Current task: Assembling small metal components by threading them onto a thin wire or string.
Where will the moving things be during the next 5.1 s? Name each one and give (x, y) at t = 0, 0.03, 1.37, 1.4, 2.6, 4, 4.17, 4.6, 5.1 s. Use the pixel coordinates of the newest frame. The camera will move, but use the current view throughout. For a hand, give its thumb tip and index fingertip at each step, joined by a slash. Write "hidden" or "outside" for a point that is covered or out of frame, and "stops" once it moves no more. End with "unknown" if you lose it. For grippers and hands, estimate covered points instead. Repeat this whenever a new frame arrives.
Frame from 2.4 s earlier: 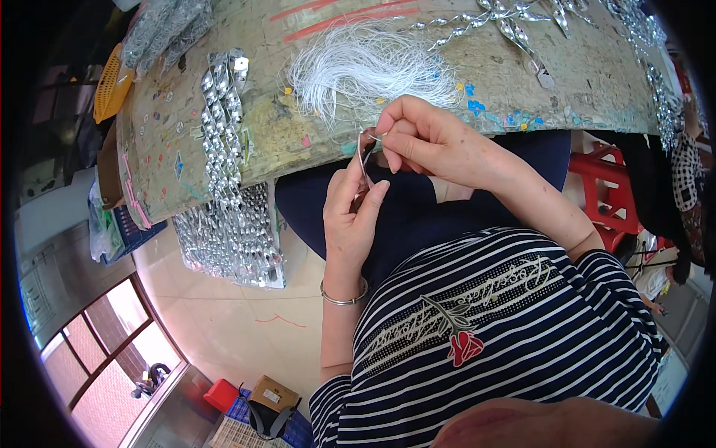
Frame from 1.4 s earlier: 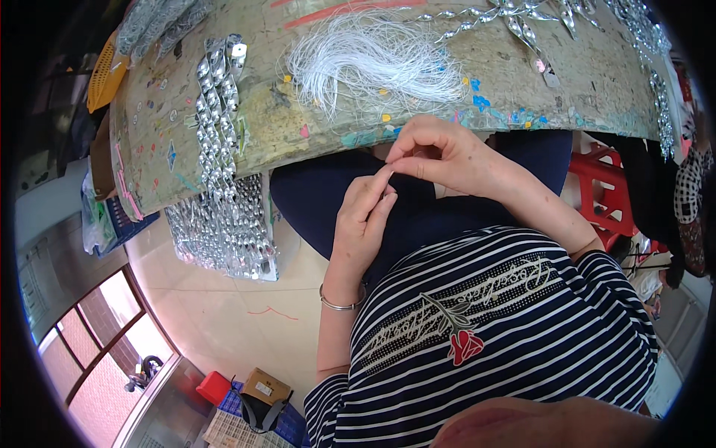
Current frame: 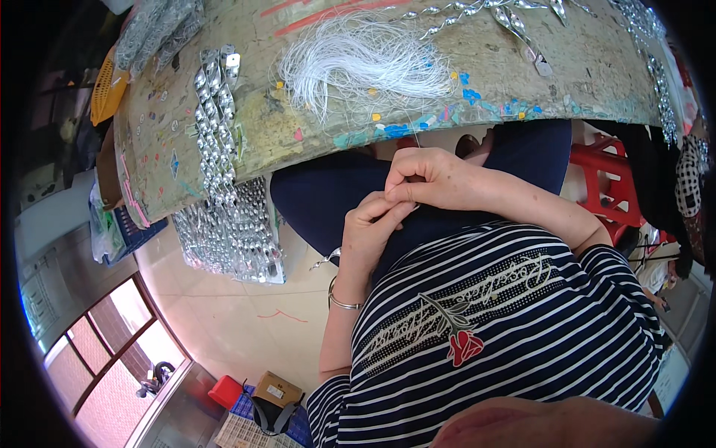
thin white string: (415, 141) (415, 141) (409, 172) (409, 171) (421, 182) (401, 183) (405, 175) (408, 168) (406, 168)
left hand: (409, 208)/(411, 201) (407, 210)/(410, 203) (397, 194)/(399, 194) (396, 195)/(399, 196) (406, 202)/(406, 202) (396, 201)/(402, 200) (393, 202)/(396, 192) (406, 175)/(408, 166) (399, 176)/(404, 174)
right hand: (394, 198)/(397, 196) (395, 199)/(398, 196) (420, 156)/(422, 152) (420, 154)/(421, 149) (410, 133)/(403, 142) (404, 169)/(407, 168) (410, 155)/(408, 156) (409, 160)/(406, 164) (410, 159)/(402, 166)

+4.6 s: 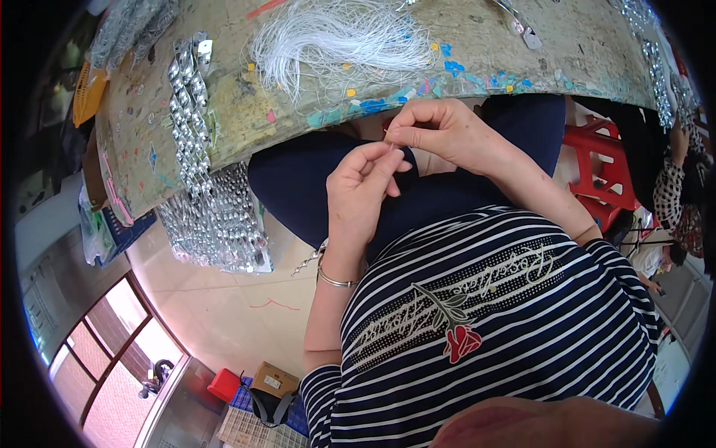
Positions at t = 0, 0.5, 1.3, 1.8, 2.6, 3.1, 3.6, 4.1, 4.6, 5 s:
thin white string: (395, 147) (393, 147) (387, 140) (390, 147) (389, 147) (383, 144) (387, 155) (387, 146) (389, 132) (380, 150)
left hand: (393, 154)/(395, 145) (385, 156)/(391, 153) (380, 155)/(382, 149) (384, 159)/(387, 154) (382, 160)/(382, 154) (373, 157)/(376, 154) (377, 161)/(384, 158) (375, 166)/(379, 160) (376, 159)/(376, 152) (374, 154)/(379, 149)
right hand: (396, 137)/(393, 142) (397, 136)/(388, 144) (401, 119)/(384, 129) (395, 133)/(382, 138) (394, 133)/(388, 141) (398, 137)/(384, 137) (391, 147)/(380, 146) (401, 130)/(405, 128) (412, 117)/(409, 134) (396, 166)/(390, 158)

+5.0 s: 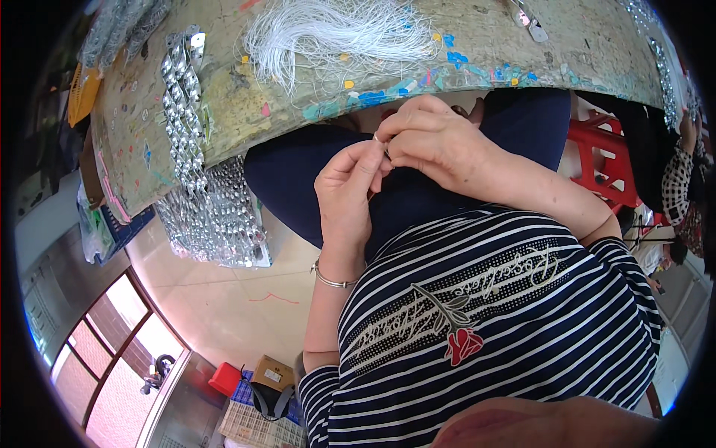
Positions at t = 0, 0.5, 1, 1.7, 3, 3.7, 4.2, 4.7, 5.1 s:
thin white string: (383, 146) (385, 142) (377, 143) (382, 145) (387, 144) (387, 141) (388, 145) (388, 140) (408, 134)
right hand: (400, 163)/(393, 154) (398, 139)/(404, 141) (392, 128)/(390, 131) (398, 147)/(398, 139) (394, 147)/(396, 145) (394, 142)/(393, 143) (391, 139)/(386, 140) (391, 139)/(391, 143) (444, 83)/(439, 89)

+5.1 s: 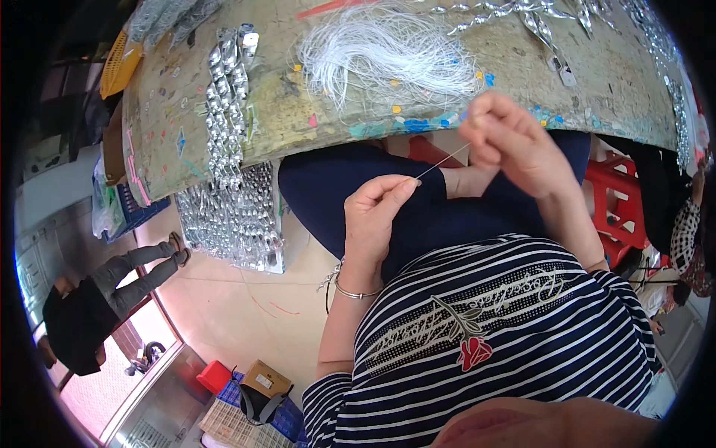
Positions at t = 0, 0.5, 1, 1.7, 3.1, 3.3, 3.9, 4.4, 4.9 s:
twisted silver metal strip: (331, 276) (331, 277) (382, 176) (228, 80) hidden hidden hidden hidden hidden
thin white string: (442, 161) (448, 158) (459, 99) hidden hidden hidden hidden hidden hidden
thin white string: hidden hidden hidden (459, 104) hidden (448, 180) (449, 180) hidden hidden
left hand: (411, 184)/(411, 178) (424, 210)/(427, 187) (344, 233)/(349, 221) (218, 134)/(211, 113) (454, 190)/(453, 160) (440, 199)/(441, 181) (437, 189)/(437, 187) (435, 177)/(438, 176) (429, 191)/(431, 188)
right hand: (480, 119)/(475, 124) (479, 102)/(474, 108) (512, 44)/(501, 45) (469, 109)/(459, 111) (445, 196)/(449, 195) (453, 196)/(455, 196) (458, 180)/(448, 150) (523, 112)/(513, 115) (539, 27)/(543, 18)

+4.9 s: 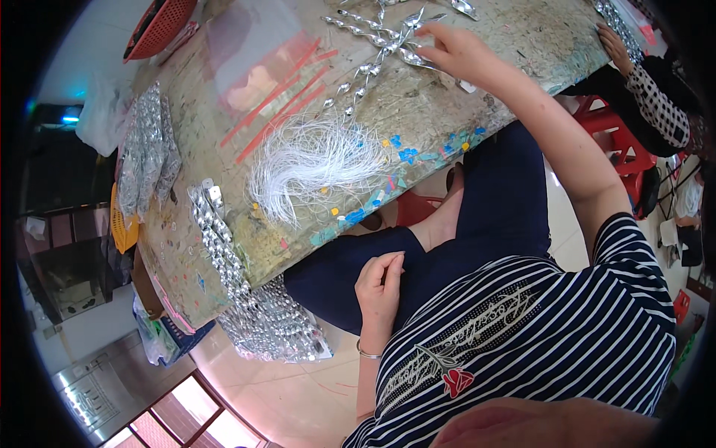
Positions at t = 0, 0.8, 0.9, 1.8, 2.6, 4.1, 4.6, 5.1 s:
twisted silver metal strip: (383, 39) (346, 27) (362, 42) hidden (326, 196) (405, 248) (388, 247) (389, 247)
thin white string: hidden hidden hidden hidden hidden (392, 211) (392, 234) (393, 225)
left hand: (398, 260)/(400, 256) (401, 260)/(401, 255) (403, 259)/(403, 255) (397, 260)/(397, 256) (381, 257)/(379, 249) (408, 265)/(406, 251) (402, 264)/(386, 237) (396, 260)/(388, 238)
right hand: (421, 55)/(422, 41) (403, 28)/(406, 30) (411, 37)/(415, 35) outside (408, 168)/(409, 162) (396, 206)/(389, 208) (398, 226)/(389, 225) (399, 217)/(389, 212)

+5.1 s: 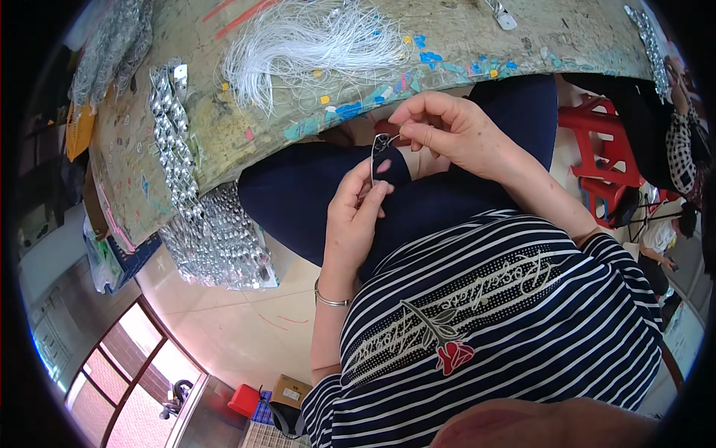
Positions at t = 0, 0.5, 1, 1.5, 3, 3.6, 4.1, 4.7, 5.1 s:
thin white string: (395, 138) (394, 137) (392, 142) (390, 141) (387, 140) (385, 140) (385, 142) (384, 148) (374, 148)
right hand: (407, 129)/(394, 122) (403, 130)/(390, 123) (403, 134)/(390, 127) (399, 136)/(388, 129) (398, 135)/(389, 129) (393, 137)/(384, 129) (394, 138)/(386, 130) (394, 147)/(388, 142) (390, 152)/(383, 142)

